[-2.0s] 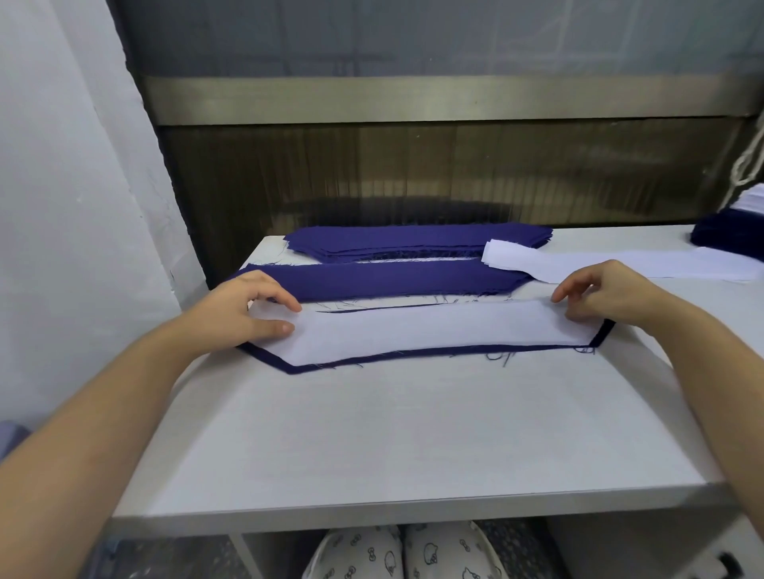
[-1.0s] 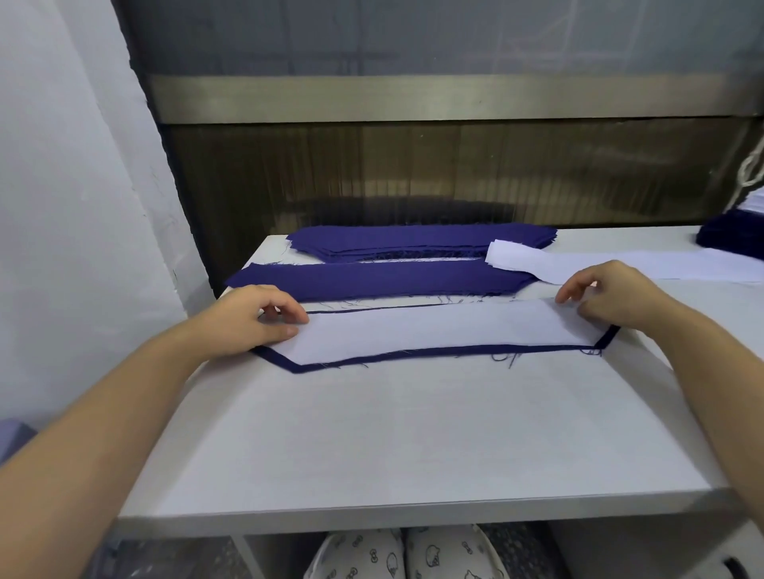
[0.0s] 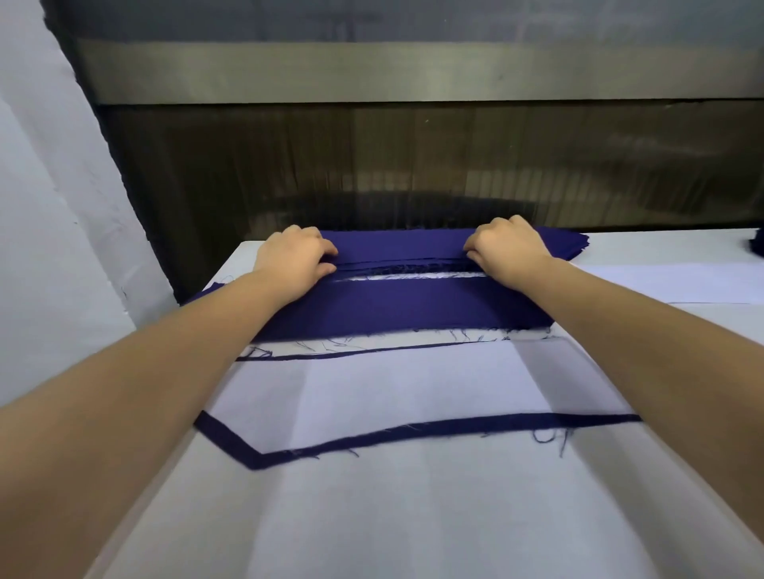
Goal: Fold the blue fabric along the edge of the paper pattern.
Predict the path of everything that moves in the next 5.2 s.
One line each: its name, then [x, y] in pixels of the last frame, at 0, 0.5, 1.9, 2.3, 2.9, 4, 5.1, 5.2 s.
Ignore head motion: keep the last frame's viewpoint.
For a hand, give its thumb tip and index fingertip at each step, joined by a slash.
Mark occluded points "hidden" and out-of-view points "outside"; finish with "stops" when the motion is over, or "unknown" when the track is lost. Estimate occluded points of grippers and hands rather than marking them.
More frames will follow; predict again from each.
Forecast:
blue fabric strip: [420, 244] [417, 238] [403, 329] [411, 363] [415, 363] [449, 420] [469, 416] [470, 415]
left hand: [334, 258]/[338, 241] [325, 247]/[326, 245] [207, 278]/[249, 281] [221, 277]/[236, 280] [233, 320]/[248, 304] [246, 380]/[271, 355] [254, 368]/[275, 352] [258, 370]/[276, 354]
right hand: [470, 244]/[466, 244] [479, 238]/[472, 233] [547, 313]/[560, 313] [578, 306]/[580, 315] [602, 299]/[587, 292] [639, 343]/[614, 347] [669, 308]/[627, 314] [672, 306]/[630, 312]

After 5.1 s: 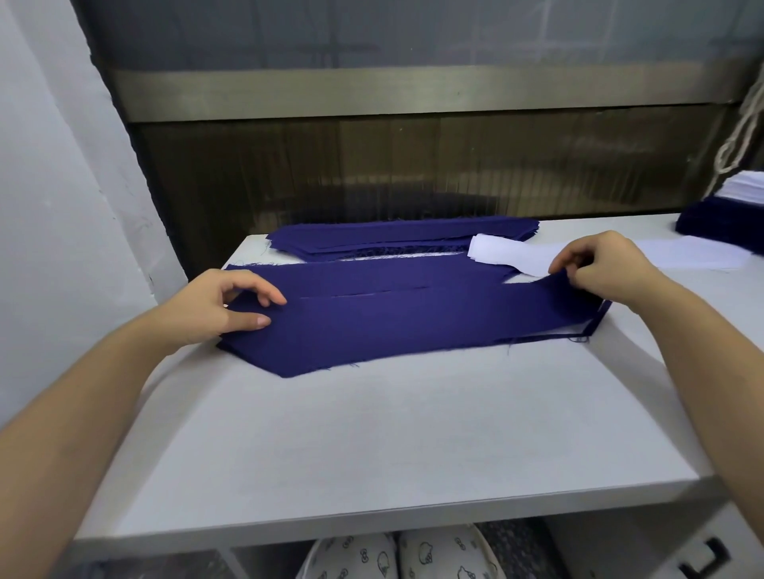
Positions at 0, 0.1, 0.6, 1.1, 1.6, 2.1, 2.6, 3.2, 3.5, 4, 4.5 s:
blue fabric strip: [415, 321] [416, 321] [414, 326] [410, 312] [380, 268] [370, 269] [379, 267] stops
blue fabric strip: [403, 232] [403, 232] [403, 232] [403, 232] [403, 232] [403, 232] [392, 227] [394, 221] [391, 223] [397, 284] [408, 318]
left hand: [267, 319]/[283, 304] [270, 321]/[284, 306] [277, 329]/[287, 299] [269, 308]/[270, 311] [248, 264]/[254, 253] [263, 272]/[277, 242] [330, 238]/[328, 226] [332, 228]/[339, 224] [322, 235]/[329, 228] [305, 301]/[327, 297] [333, 301]/[348, 313]
right hand: [582, 267]/[552, 273] [585, 266]/[554, 271] [560, 298]/[563, 281] [557, 278]/[559, 275] [504, 241]/[505, 224] [495, 242]/[495, 220] [432, 239]/[431, 230] [443, 220]/[438, 218] [464, 208]/[454, 203] [483, 284]/[466, 285] [485, 317]/[468, 308]

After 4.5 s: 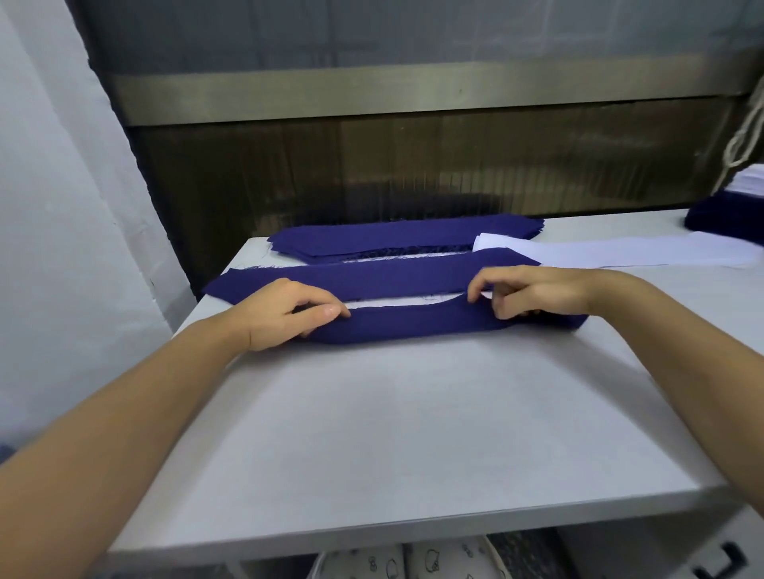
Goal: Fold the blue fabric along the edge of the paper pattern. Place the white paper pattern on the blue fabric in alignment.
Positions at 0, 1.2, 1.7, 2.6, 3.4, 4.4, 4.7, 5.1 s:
white paper pattern: [617, 252] [629, 250] [631, 250] [626, 248] [530, 258] [415, 298] [414, 311] [415, 316]
left hand: [335, 304]/[351, 316] [371, 279]/[373, 279] [371, 284]/[376, 280] [489, 241]/[486, 216] [395, 235]/[400, 235] [274, 298]/[284, 282] [269, 315]/[279, 305] [273, 318]/[276, 311]
right hand: [491, 319]/[473, 310] [549, 248]/[555, 257] [561, 242]/[556, 247] [535, 238]/[534, 245] [578, 248]/[558, 246] [575, 271]/[551, 271] [582, 279]/[560, 283] [569, 270]/[556, 278]

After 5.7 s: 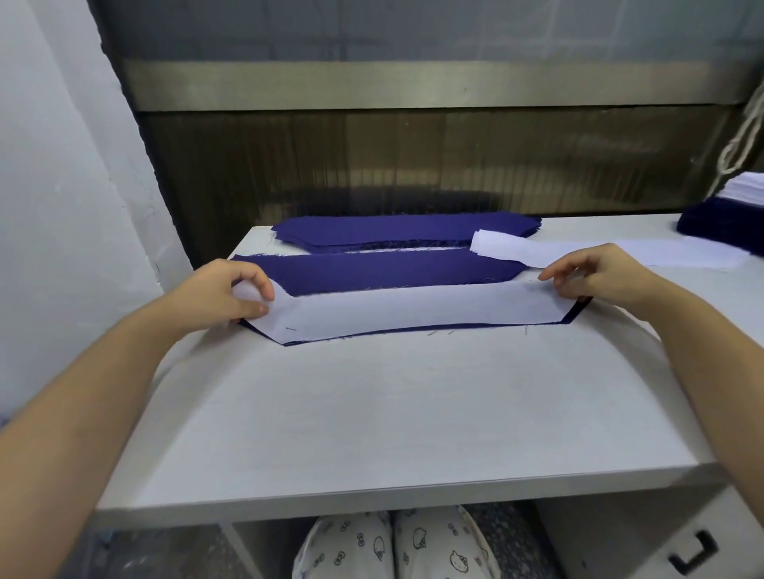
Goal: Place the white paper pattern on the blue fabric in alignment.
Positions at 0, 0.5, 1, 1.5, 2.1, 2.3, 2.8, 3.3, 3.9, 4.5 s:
white paper pattern: [639, 252] [639, 252] [639, 252] [639, 252] [601, 247] [603, 246] [599, 244] [548, 247] [475, 259] [413, 270]
left hand: [266, 305]/[271, 300] [272, 312]/[273, 304] [271, 312]/[276, 301] [295, 270]/[301, 269] [358, 257]/[362, 253] [368, 260]/[372, 257] [398, 263]/[401, 254] [401, 249]/[410, 249] [361, 229]/[365, 244] [294, 259]/[307, 258]
right hand: [565, 291]/[543, 284] [564, 289]/[543, 285] [563, 284]/[544, 286] [497, 247]/[494, 235] [513, 245]/[503, 241] [504, 233]/[506, 241] [475, 222]/[479, 228] [396, 241]/[406, 244] [514, 262]/[496, 255] [538, 258]/[531, 259]

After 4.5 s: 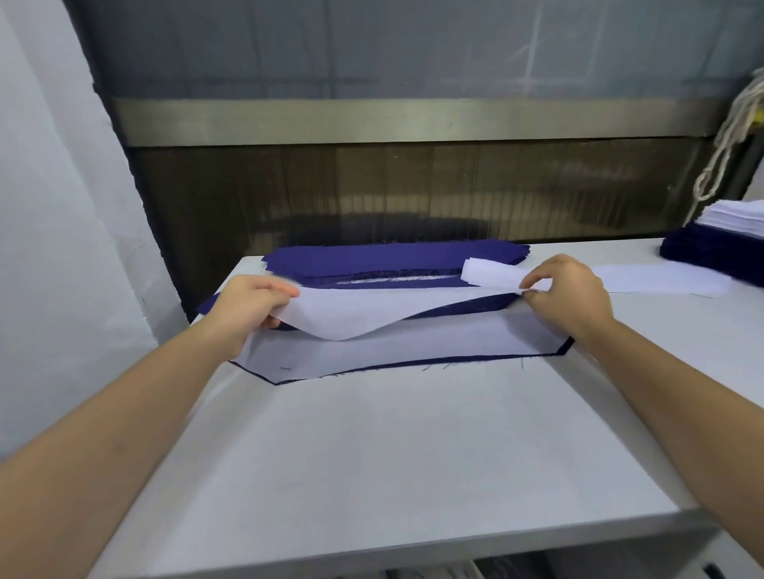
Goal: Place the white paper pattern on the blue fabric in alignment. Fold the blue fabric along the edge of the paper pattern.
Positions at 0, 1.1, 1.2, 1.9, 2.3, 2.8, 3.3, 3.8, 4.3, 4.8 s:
white paper pattern: [406, 304] [404, 331] [402, 337] [403, 338] [402, 339] [402, 339] [396, 352] stops
left hand: [285, 293]/[298, 292] [273, 332]/[284, 319] [274, 337]/[286, 322] [267, 348]/[276, 341] [264, 343]/[274, 342] [255, 333]/[272, 336] [260, 296]/[275, 295] [331, 270]/[329, 248] [351, 257]/[351, 257] [355, 253]/[348, 252]
right hand: [529, 288]/[522, 289] [549, 315]/[527, 316] [544, 319]/[526, 321] [552, 314]/[528, 312] [552, 313]/[527, 312] [543, 302]/[531, 305] [479, 279]/[472, 269] [430, 265]/[422, 252] [426, 249]/[426, 249] [449, 244]/[437, 241]

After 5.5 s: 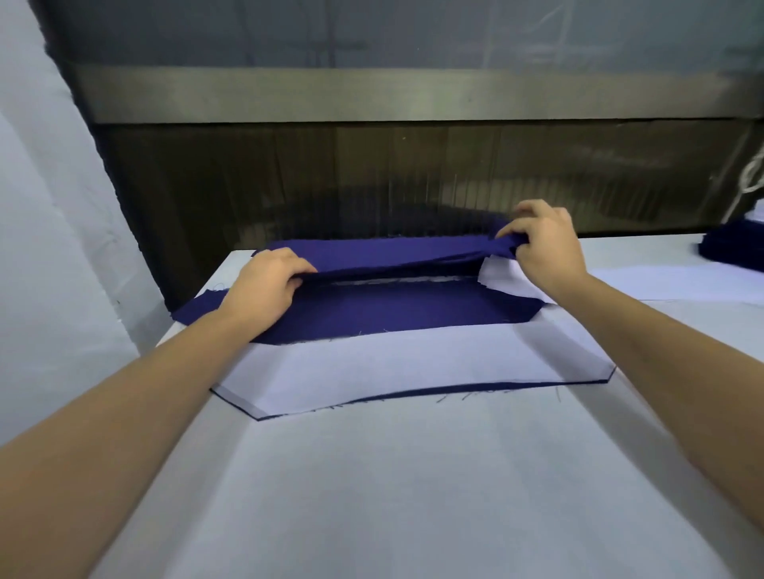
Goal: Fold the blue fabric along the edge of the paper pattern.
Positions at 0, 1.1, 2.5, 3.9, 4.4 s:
blue fabric strip: [394, 258] [406, 340] [410, 356] [407, 323] [383, 303]
left hand: [293, 274]/[312, 264] [238, 359]/[278, 336] [215, 365]/[266, 372] [252, 306]/[267, 291] [249, 295]/[251, 276]
right hand: [533, 241]/[501, 234] [621, 324]/[579, 317] [616, 318]/[578, 316] [551, 295]/[560, 285] [501, 280]/[507, 252]

